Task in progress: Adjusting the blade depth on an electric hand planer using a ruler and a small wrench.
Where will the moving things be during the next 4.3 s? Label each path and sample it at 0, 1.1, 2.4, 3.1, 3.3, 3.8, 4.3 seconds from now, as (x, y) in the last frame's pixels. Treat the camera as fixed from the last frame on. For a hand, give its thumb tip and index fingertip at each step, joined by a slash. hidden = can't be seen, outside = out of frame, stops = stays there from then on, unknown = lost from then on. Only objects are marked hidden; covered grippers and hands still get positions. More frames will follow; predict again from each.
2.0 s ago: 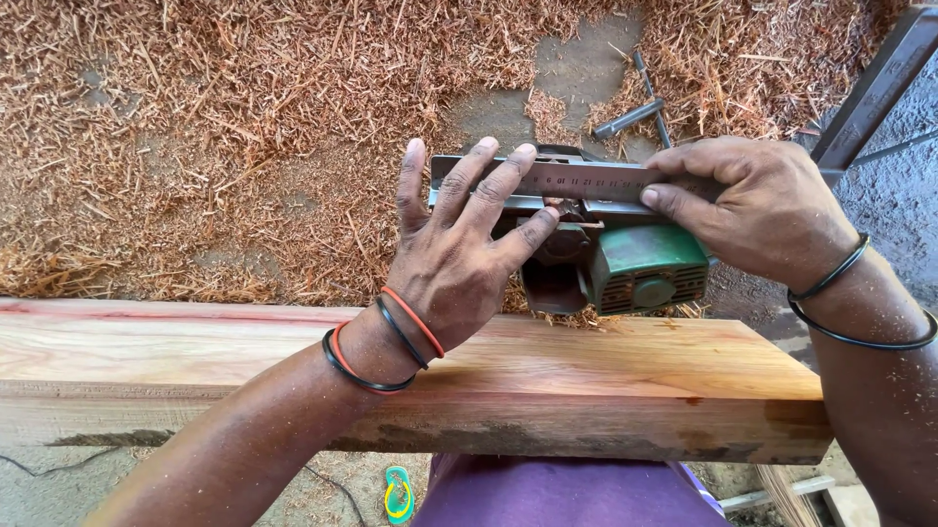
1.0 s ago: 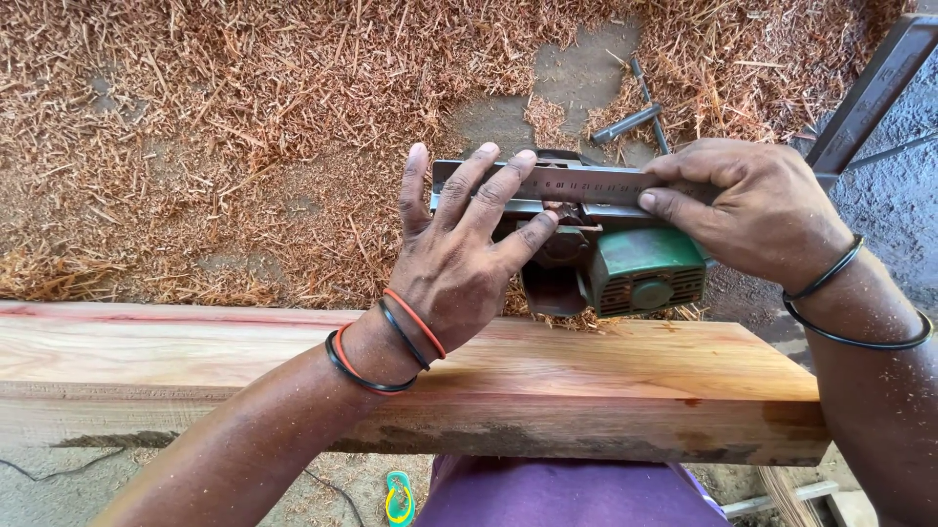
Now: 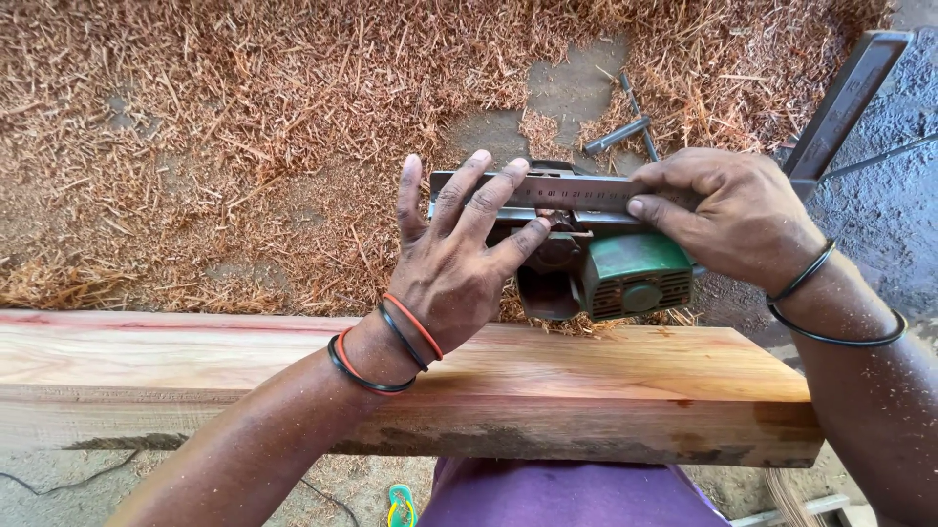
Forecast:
steel try square ruler with dark handle: (627, 195) (664, 36) (677, 29) stops
small T-handle socket wrench: (633, 127) (633, 127) (633, 127) (613, 140) (616, 140) (693, 66) (586, 144)
left hand: (504, 248)/(543, 225) (544, 285)/(563, 232) (545, 278)/(539, 235) (542, 275)/(552, 214) (544, 275)/(555, 213) (543, 276)/(546, 222) (543, 274)/(532, 236)
right hand: (636, 211)/(636, 184) (668, 57)/(671, 30) (566, 189)/(573, 174) (628, 153)/(629, 130) (623, 153)/(629, 124) (706, 38)/(668, 87) (610, 158)/(568, 151)

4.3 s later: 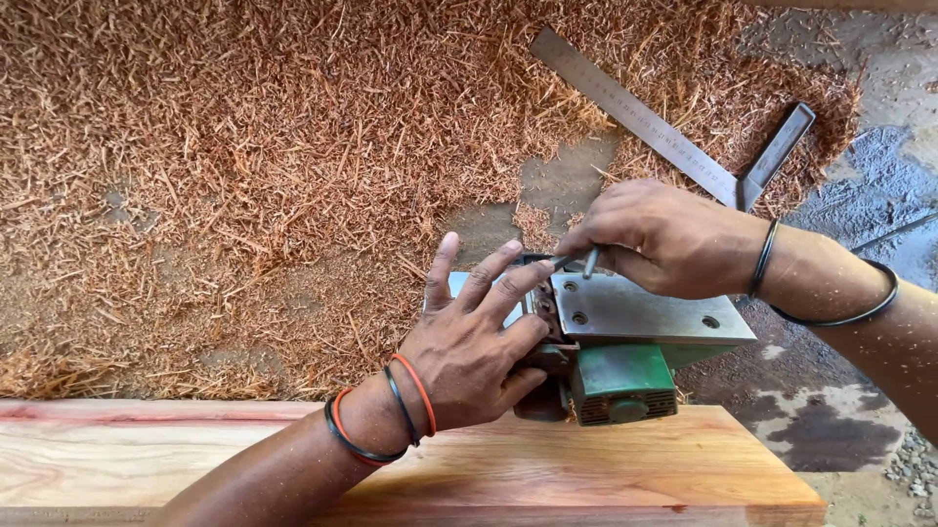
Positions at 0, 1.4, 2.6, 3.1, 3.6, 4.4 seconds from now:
small T-handle socket wrench: (582, 250) (567, 251) (562, 254) (562, 255) (561, 256) (569, 310)
right hand: (604, 260)/(564, 253) (576, 264)/(554, 254) (566, 252)/(562, 252) (566, 252)/(568, 254) (571, 255)/(567, 251) (620, 309)/(562, 304)

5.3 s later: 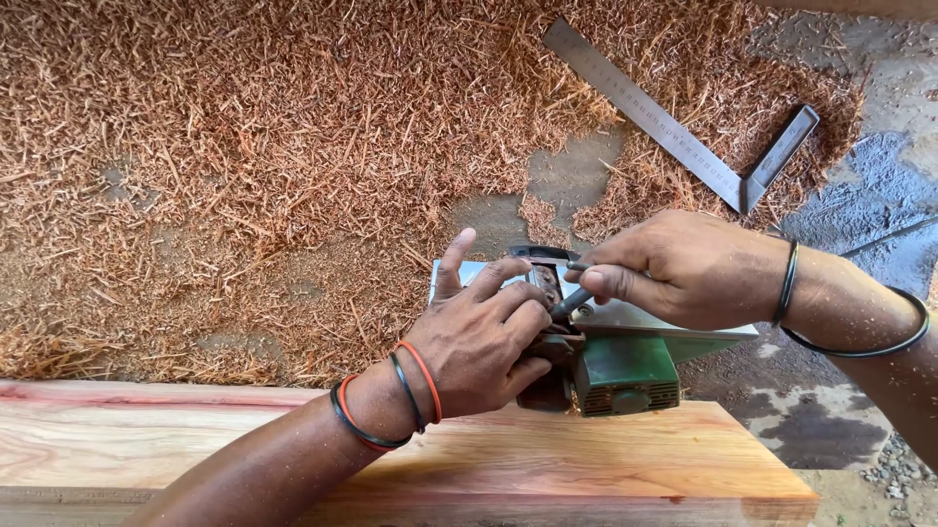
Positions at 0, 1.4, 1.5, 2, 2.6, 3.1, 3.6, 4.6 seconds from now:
small T-handle socket wrench: (586, 291) (587, 298) (587, 298) (580, 297) (578, 299) (581, 295) (582, 291) (586, 256)
right hand: (584, 289)/(584, 285) (622, 308)/(574, 294) (624, 305)/(574, 296) (623, 294)/(572, 299) (626, 292)/(570, 294) (601, 300)/(570, 280) (588, 296)/(570, 275) (596, 262)/(585, 245)

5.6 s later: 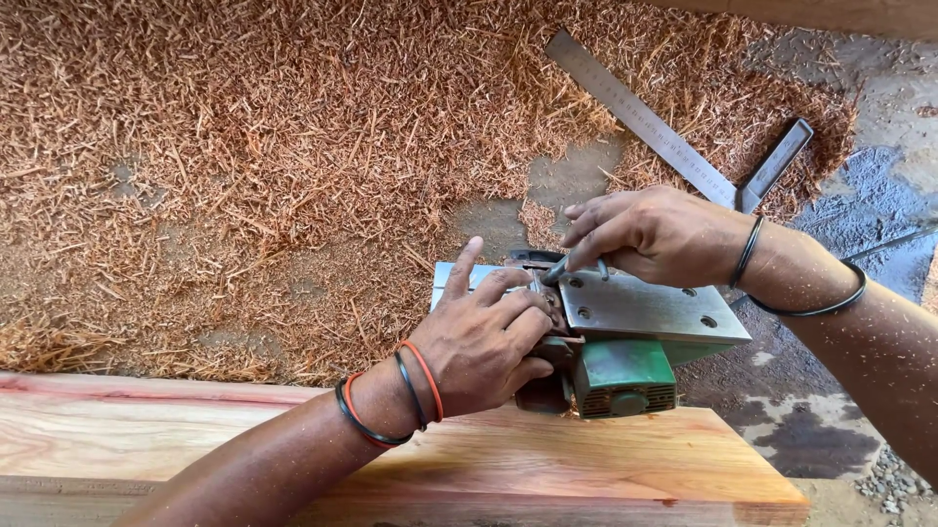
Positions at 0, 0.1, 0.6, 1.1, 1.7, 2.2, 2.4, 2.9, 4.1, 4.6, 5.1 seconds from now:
steel try square ruler with dark handle: (667, 143) (667, 143) (667, 143) (667, 143) (659, 141) (679, 132) (767, 138) (628, 252) (608, 260) stops
small T-handle socket wrench: (573, 259) (573, 259) (571, 258) (589, 219) (561, 213) stops
left hand: (542, 373)/(540, 326) (542, 373)/(541, 325) (542, 375)/(542, 325) (541, 378)/(554, 328) (542, 380)/(560, 332) (541, 375)/(531, 316) (530, 371)/(540, 328) (515, 362)/(546, 324) (510, 352)/(550, 316) stops
right hand: (604, 256)/(569, 266) (605, 255)/(568, 264) (599, 256)/(563, 253) (585, 212)/(586, 204) (642, 155)/(656, 151) (672, 163)/(685, 155) (743, 160)/(739, 136) (634, 254)/(614, 227) (620, 266)/(604, 241) stops

